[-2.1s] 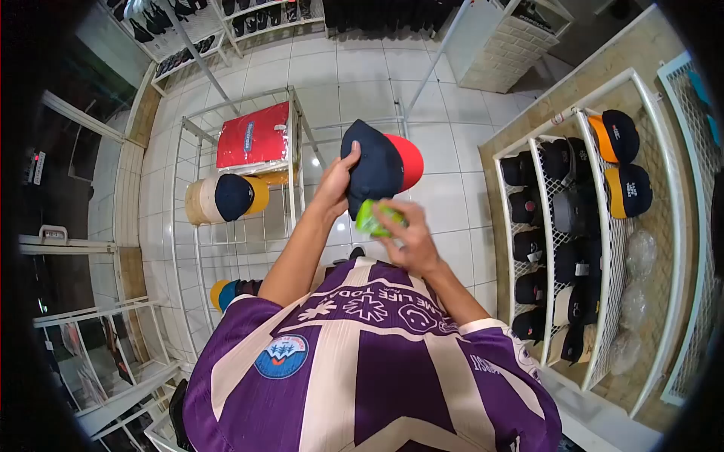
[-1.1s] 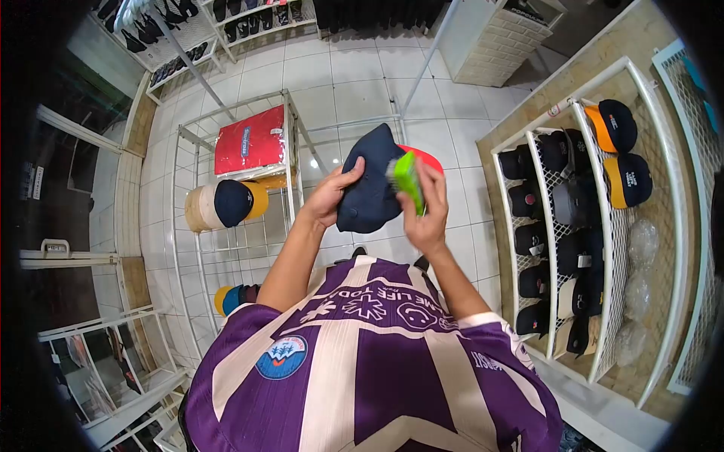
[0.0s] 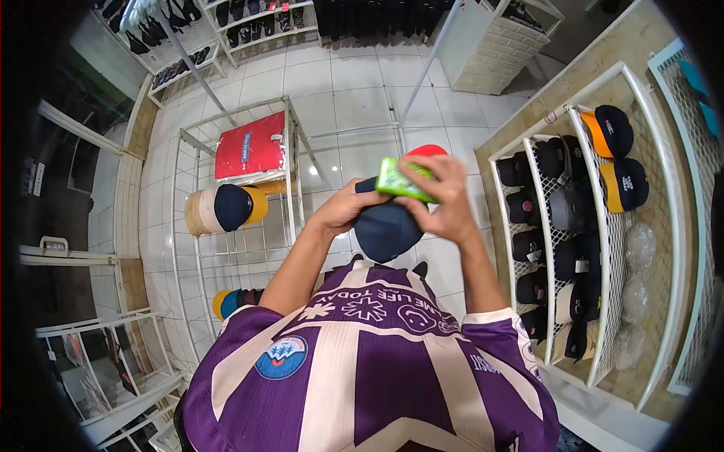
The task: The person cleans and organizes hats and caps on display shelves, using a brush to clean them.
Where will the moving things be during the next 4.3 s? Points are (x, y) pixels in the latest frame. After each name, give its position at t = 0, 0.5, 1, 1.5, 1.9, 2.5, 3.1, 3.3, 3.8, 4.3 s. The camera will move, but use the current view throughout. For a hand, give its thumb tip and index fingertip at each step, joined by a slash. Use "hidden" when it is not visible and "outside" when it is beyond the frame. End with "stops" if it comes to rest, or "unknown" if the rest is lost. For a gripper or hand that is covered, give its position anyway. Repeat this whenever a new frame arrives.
navy cap with red brim: (390, 215) (378, 206) (392, 178) (396, 194) (393, 202) (389, 186) (398, 194) (423, 189) (410, 190) (424, 188)
green cleaning brush: (405, 180) (417, 189) (455, 169) (454, 159) (419, 158) (462, 167) (419, 146) (388, 160) (382, 169) (393, 203)
left hand: (388, 192)/(395, 189) (377, 191)/(386, 188) (403, 219)/(410, 202) (379, 179)/(387, 181) (391, 188)/(392, 187) (359, 166)/(365, 164) (384, 171)/(389, 168) (379, 171)/(382, 160) (352, 166)/(372, 169) (363, 152)/(383, 167)
right hand: (405, 202)/(402, 169) (412, 202)/(423, 173) (430, 168)/(445, 159) (432, 170)/(442, 150) (408, 167)/(430, 135) (452, 168)/(468, 143) (410, 163)/(422, 133) (384, 167)/(399, 138) (375, 182)/(384, 151) (385, 217)/(388, 187)

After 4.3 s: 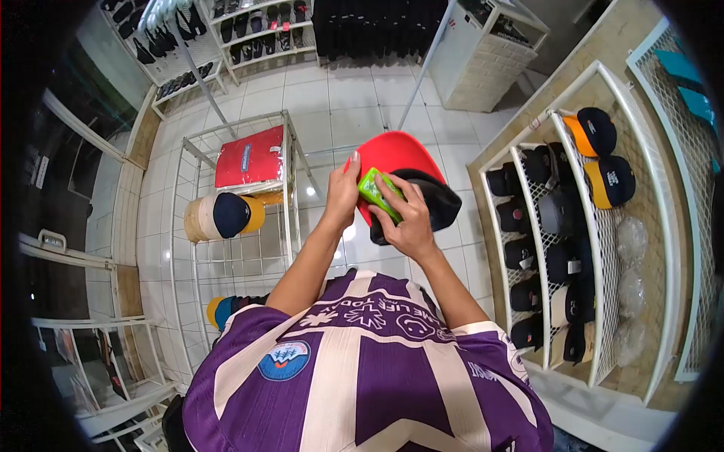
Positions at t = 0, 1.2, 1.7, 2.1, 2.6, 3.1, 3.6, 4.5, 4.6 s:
navy cap with red brim: (409, 184) (492, 254) (496, 264) (504, 266) (488, 267) (489, 267) (483, 272) (487, 250) (492, 235)
green cleaning brush: (380, 194) (503, 229) (528, 215) (505, 244) (517, 239) (522, 233) (505, 239) (511, 249) (497, 260)
left hand: (353, 151)/(372, 165) (471, 233)/(467, 239) (483, 248)/(475, 241) (485, 249)/(479, 246) (473, 252)/(468, 246) (476, 257)/(474, 252) (477, 261)/(474, 254) (469, 257)/(463, 252) (465, 252)/(458, 248)
right hand: (374, 209)/(375, 179) (496, 244)/(506, 222) (517, 228)/(533, 204) (499, 259)/(509, 238) (506, 247)/(521, 225) (511, 240)/(527, 218) (497, 253)/(505, 232) (506, 261)/(515, 235) (495, 272)/(500, 249)

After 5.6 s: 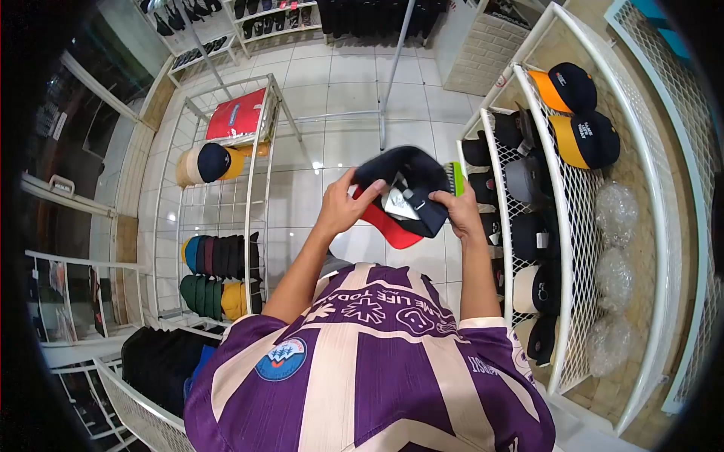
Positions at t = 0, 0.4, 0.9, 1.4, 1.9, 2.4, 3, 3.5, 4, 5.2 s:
navy cap with red brim: (400, 197) (379, 213) (374, 211) (341, 179) (322, 169) (326, 147) (456, 174) (546, 230) (532, 227) (543, 195)
green cleaning brush: (454, 179) (429, 198) (421, 200) (388, 147) (339, 134) (389, 130) (596, 185) (675, 220) stops
left hand: (380, 182)/(369, 173) (354, 198)/(345, 203) (355, 194)/(351, 211) (321, 162)/(318, 170) (310, 152)/(307, 157) (303, 139)/(304, 138) (451, 134)/(441, 149) (541, 213)/(542, 207) (531, 214)/(533, 209) (525, 165)/(526, 167)
right hand: (432, 195)/(438, 177) (408, 208)/(419, 197) (402, 217)/(403, 203) (375, 150)/(411, 130) (324, 133)/(357, 130) (373, 132)/(410, 119) (594, 187)/(617, 175) (672, 223)/(685, 221) (539, 239)/(551, 225) (596, 197)/(631, 198)

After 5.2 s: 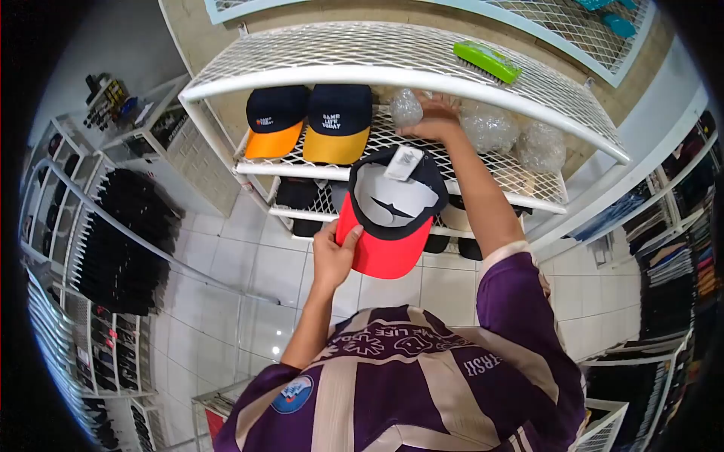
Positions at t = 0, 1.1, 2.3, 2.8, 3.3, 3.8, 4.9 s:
navy cap with red brim: (391, 208) (402, 212) (422, 153) (409, 131) (406, 130) (407, 119) (407, 119)
crumpled clear plastic ball: (416, 110) (401, 184) hidden hidden hidden hidden hidden
left hand: (359, 226)/(358, 221) (378, 231)/(377, 217) (379, 206)/(389, 175) (393, 177)/(393, 154) (395, 175)/(387, 150) (346, 356)/(338, 355) outside
right hand: (403, 132)/(414, 86) (399, 219)/(403, 171) (449, 157)/(447, 145) (410, 170)/(432, 146) (413, 169)/(429, 143) (359, 322)/(348, 302) outside

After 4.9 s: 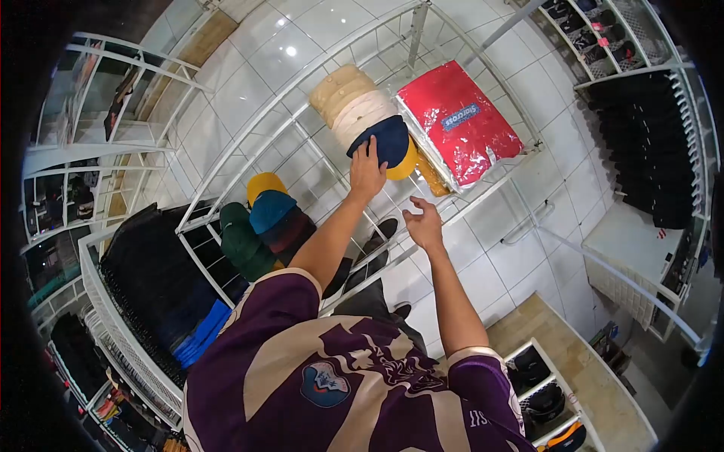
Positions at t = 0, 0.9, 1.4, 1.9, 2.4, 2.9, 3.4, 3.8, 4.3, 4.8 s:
green cleaning brush: outside outside outside outside outside outside (565, 418) (565, 405) (561, 404) (561, 401)
navy cap with yellow brim and white leaf logo: (387, 147) (508, 358) outside outside outside outside outside (563, 445) stops
left hand: (385, 163)/(372, 136) (476, 303)/(490, 292) outside outside outside (557, 442)/(539, 437) (565, 410)/(551, 411) (569, 389)/(563, 391) (568, 390)/(560, 392) (561, 389)/(554, 390)
right hand: (404, 211)/(411, 199) (530, 344)/(518, 324) outside outside outside (529, 451)/outside (565, 414)/(577, 420) (560, 403)/(578, 406) (557, 403)/(576, 405) (559, 398)/(574, 401)

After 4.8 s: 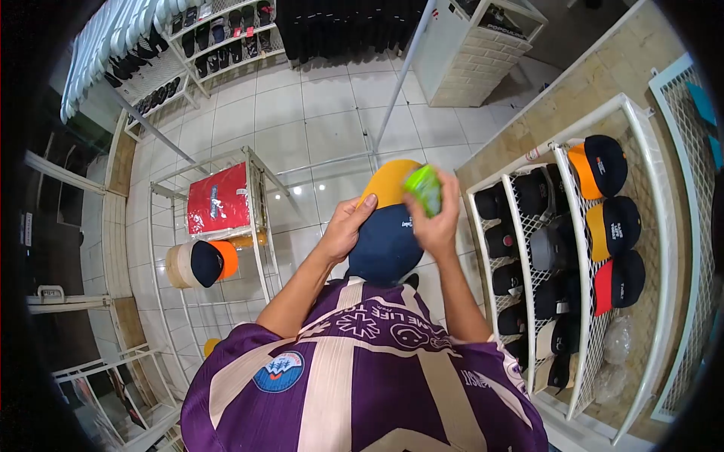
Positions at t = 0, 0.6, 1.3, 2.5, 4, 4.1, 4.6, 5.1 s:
green cleaning brush: (423, 190) (402, 198) (424, 185) (430, 189) (426, 193) (390, 226) (426, 198) (417, 201)
navy cap with yellow brim and white leaf logo: (388, 224) (378, 222) (378, 220) (414, 245) (405, 242) (412, 235) (407, 246) (401, 242)
left hand: (370, 196)/(391, 203) (363, 194)/(382, 203) (361, 195)/(384, 206) (395, 244)/(400, 232) (387, 244)/(392, 236) (389, 237)/(393, 230) (392, 249)/(395, 242) (383, 246)/(387, 238)
right hand: (406, 195)/(429, 168) (386, 207)/(404, 175) (400, 198)/(421, 170) (419, 207)/(424, 166) (415, 212)/(418, 174) (391, 244)/(382, 208) (416, 214)/(419, 178) (409, 218)/(409, 179)

